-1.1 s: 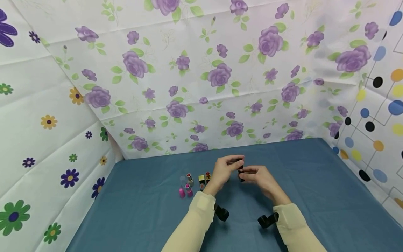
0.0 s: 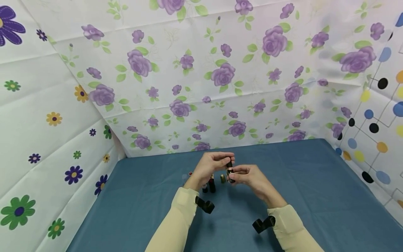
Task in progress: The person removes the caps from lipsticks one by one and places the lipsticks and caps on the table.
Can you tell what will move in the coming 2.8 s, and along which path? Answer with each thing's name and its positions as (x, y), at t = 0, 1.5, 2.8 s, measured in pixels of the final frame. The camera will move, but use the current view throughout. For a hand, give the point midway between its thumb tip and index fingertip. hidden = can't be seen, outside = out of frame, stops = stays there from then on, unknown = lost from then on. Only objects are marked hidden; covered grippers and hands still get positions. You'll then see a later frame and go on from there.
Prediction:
pink lipstick in black tube: (232, 178) (236, 171) hidden
black lipstick cap: (229, 165) (221, 167) hidden
left hand: (228, 155) (224, 164) unknown

